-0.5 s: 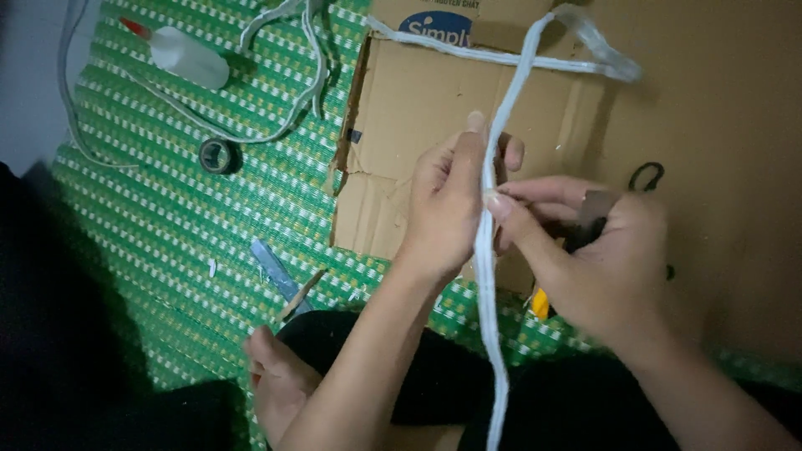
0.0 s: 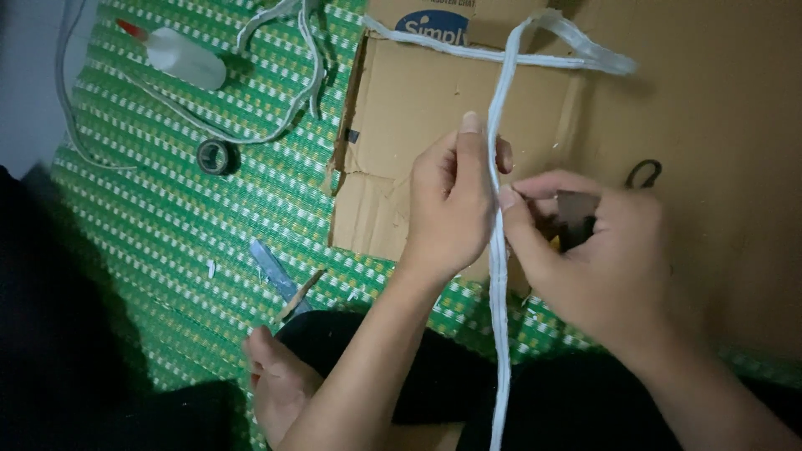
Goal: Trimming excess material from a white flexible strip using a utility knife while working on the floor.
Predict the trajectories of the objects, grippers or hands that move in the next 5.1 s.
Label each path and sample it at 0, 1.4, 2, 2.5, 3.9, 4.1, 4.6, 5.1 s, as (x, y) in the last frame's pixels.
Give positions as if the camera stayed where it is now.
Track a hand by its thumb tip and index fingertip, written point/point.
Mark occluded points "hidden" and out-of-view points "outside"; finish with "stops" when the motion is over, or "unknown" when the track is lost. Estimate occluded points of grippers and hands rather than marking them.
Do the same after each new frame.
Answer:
long white flexible strip: (495, 185) (508, 175) (509, 140) (503, 176) (501, 175) (501, 178) (509, 176) (494, 174)
yellow and black utility knife: (568, 232) (550, 216) (546, 212) (596, 193) (585, 204) (584, 205) (565, 208) (558, 226)
left hand: (473, 126)/(508, 169) (499, 132)/(502, 180) (510, 148)/(513, 180) (491, 138)/(501, 190) (497, 133)/(502, 192) (498, 136)/(514, 189) (500, 141)/(514, 187) (487, 130)/(498, 157)
right hand: (512, 208)/(512, 196) (519, 211)/(526, 194) (522, 202)/(529, 186) (544, 174)/(543, 174) (532, 171)/(531, 171) (521, 174)/(536, 160) (522, 174)/(527, 174) (510, 197)/(508, 204)

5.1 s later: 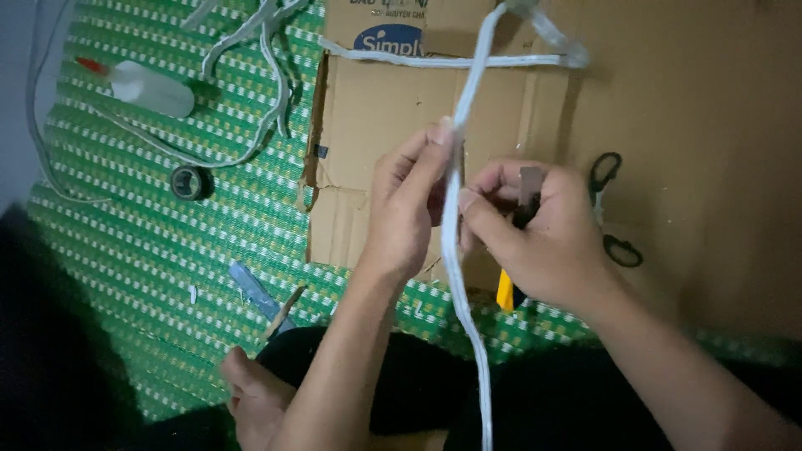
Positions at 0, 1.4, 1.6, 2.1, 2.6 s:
long white flexible strip: (452, 185) (429, 203) (422, 212) stops
yellow and black utility knife: (518, 232) (484, 248) (472, 254) (472, 259) (468, 266)
left hand: (440, 144)/(455, 169) (440, 157)/(459, 196) (442, 155)/(445, 208) (435, 156)/(436, 192) (438, 155)/(441, 190)
right hand: (470, 207)/(468, 214) (468, 218)/(460, 247) (458, 228)/(453, 255) (449, 224)/(460, 270) (450, 222)/(457, 274)

